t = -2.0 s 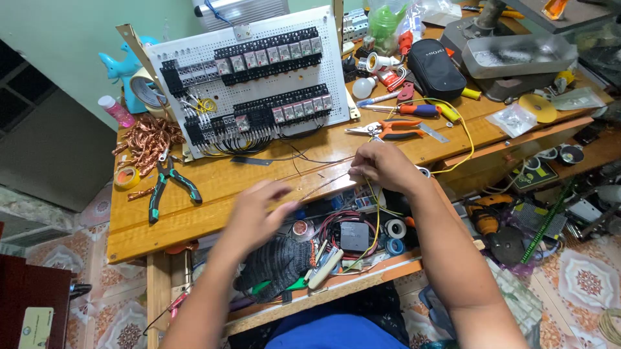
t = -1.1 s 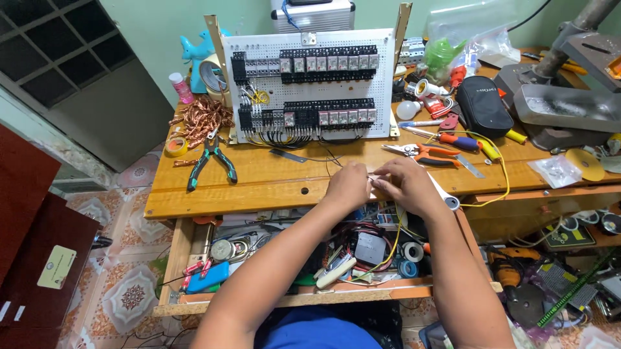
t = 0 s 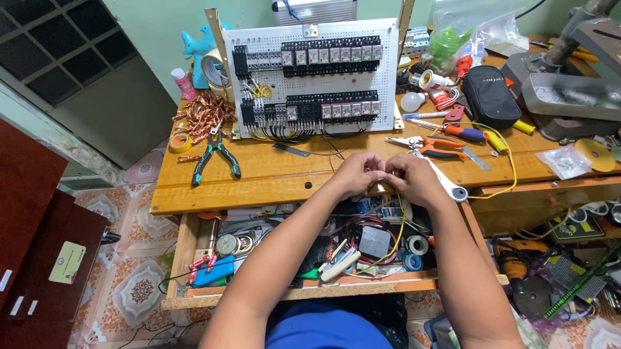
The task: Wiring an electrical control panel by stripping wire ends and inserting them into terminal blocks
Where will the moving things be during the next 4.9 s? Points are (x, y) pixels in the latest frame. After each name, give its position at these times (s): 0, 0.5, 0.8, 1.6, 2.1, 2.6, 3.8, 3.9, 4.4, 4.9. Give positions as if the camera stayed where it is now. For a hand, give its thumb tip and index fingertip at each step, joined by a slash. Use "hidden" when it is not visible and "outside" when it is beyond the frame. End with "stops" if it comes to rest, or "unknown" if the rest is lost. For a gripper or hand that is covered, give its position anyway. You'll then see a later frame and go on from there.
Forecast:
thin black wire: (381, 173) (379, 173) (363, 167) (303, 190) (36, 219) outside (223, 236) (237, 228) (238, 235) (207, 233)
thin copper strip: hidden hidden hidden (303, 174) (273, 200) (255, 216) (316, 201) (314, 207) (316, 206) (292, 208)
left hand: (385, 175)/(385, 170) (379, 171)/(380, 168) (360, 151)/(356, 149) (266, 139)/(265, 140) outside outside (202, 241)/(200, 220) (230, 243)/(226, 219) (220, 265)/(219, 250) (184, 244)/(182, 232)
right hand: (384, 177)/(383, 174) (377, 180)/(382, 177) (376, 180)/(379, 179) (347, 185)/(342, 167) (337, 188)/(337, 188) (340, 181)/(340, 181) (391, 172)/(397, 173) (383, 174)/(390, 176) (391, 154)/(402, 160) (413, 177)/(418, 175)

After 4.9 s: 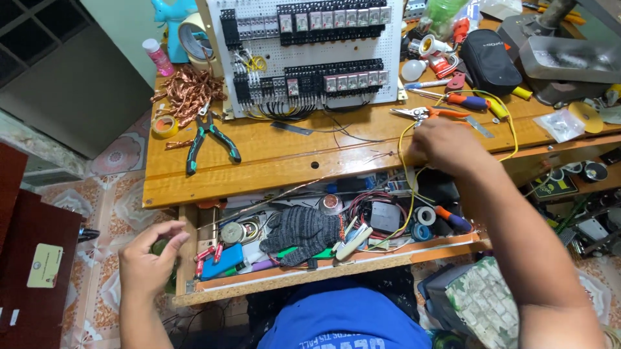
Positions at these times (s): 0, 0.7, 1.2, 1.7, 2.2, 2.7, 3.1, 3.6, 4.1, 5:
thin black wire: (209, 223) (184, 225) (168, 243) (166, 223) (162, 190) (144, 218) (159, 234) (153, 232) (228, 185) (350, 157)
thin copper strip: (296, 189) (283, 191) (284, 195) (222, 197) (174, 95) (214, 146) (276, 189) (294, 146) (264, 177) (395, 278)
left hand: (186, 237)/(182, 224) (177, 229)/(173, 222) (173, 244)/(168, 239) (147, 235)/(129, 215) (122, 76)/(104, 82) (123, 136)/(115, 130) (163, 231)/(156, 220) (148, 197)/(139, 194) (258, 174)/(251, 166) (344, 159)/(344, 154)
right hand: (416, 148)/(421, 146) (397, 121)/(392, 116) (383, 143)/(385, 145) (364, 151)/(369, 159) (375, 167)/(383, 158) (412, 147)/(415, 149) (376, 138)/(378, 144) (423, 94)/(425, 100) unknown

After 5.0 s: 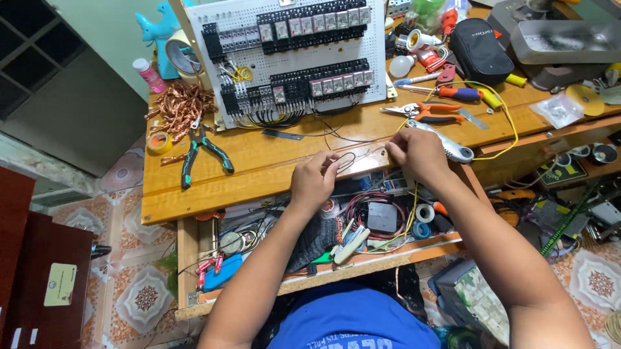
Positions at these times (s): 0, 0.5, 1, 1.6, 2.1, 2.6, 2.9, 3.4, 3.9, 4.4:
thin black wire: (344, 161) (345, 163) (341, 161) (281, 173) (274, 184) (267, 190) (266, 198) (258, 200) (263, 190) (249, 196)
left hand: (339, 163)/(339, 158) (341, 170)/(341, 162) (324, 163)/(325, 161) (220, 191)/(217, 187) (199, 210)/(199, 211) (193, 211)/(192, 217) (182, 218)/(178, 225) (159, 230)/(153, 231) (148, 221)/(140, 223) (141, 220)/(134, 226)
right hand: (389, 146)/(393, 144) (376, 149)/(382, 145) (386, 162)/(391, 162) (397, 154)/(400, 151) (399, 150)/(397, 142) (348, 173)/(348, 167) (348, 169)/(350, 167) (341, 170)/(341, 168) (322, 129)/(319, 124) (306, 148)/(307, 141)

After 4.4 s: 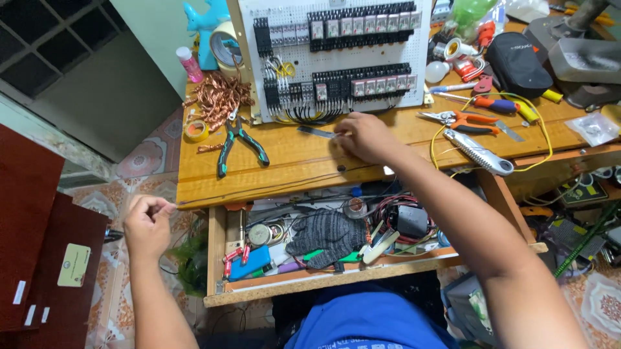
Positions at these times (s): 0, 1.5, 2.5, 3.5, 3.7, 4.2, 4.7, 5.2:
thin black wire: (277, 187) (292, 185) stops
loose grey cutter blade: (317, 132) (401, 167) (396, 173) (397, 165) (397, 164) (395, 165) (388, 167) (389, 172)
right hand: (339, 143)/(341, 137) (401, 174)/(403, 181) (389, 183)/(389, 189) (398, 173)/(402, 155) (397, 172)/(401, 157) (394, 173)/(399, 158) (386, 176)/(391, 160) (389, 181)/(393, 163)

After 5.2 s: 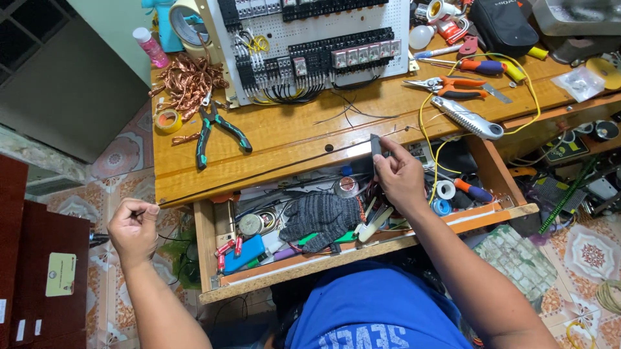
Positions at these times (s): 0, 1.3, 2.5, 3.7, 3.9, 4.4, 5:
loose grey cutter blade: (376, 147) (372, 141) (367, 145) (354, 150) (313, 171) (360, 141) (354, 146)
right hand: (377, 157)/(379, 137) (372, 149)/(376, 131) (363, 157)/(371, 138) (352, 161)/(356, 143) (318, 182)/(317, 162) (362, 151)/(364, 131) (355, 158)/(357, 141)

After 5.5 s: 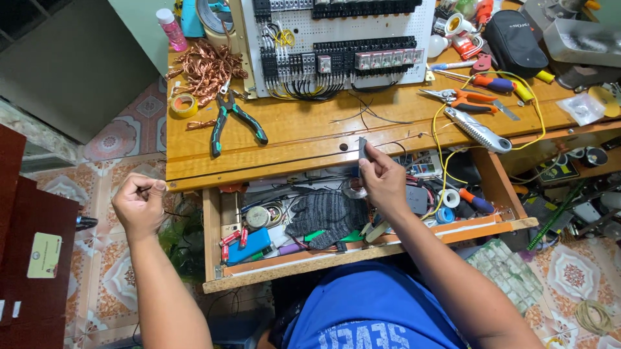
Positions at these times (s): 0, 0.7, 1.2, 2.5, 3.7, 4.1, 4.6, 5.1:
loose grey cutter blade: (363, 149) (367, 149) (359, 146) (359, 148) (405, 109) (351, 93) (375, 122) (376, 149)
right hand: (364, 162)/(367, 144) (369, 160)/(371, 142) (358, 156)/(363, 140) (356, 159)/(361, 143) (396, 123)/(392, 121) (351, 111)/(351, 120) (380, 140)/(380, 120) (378, 160)/(380, 139)

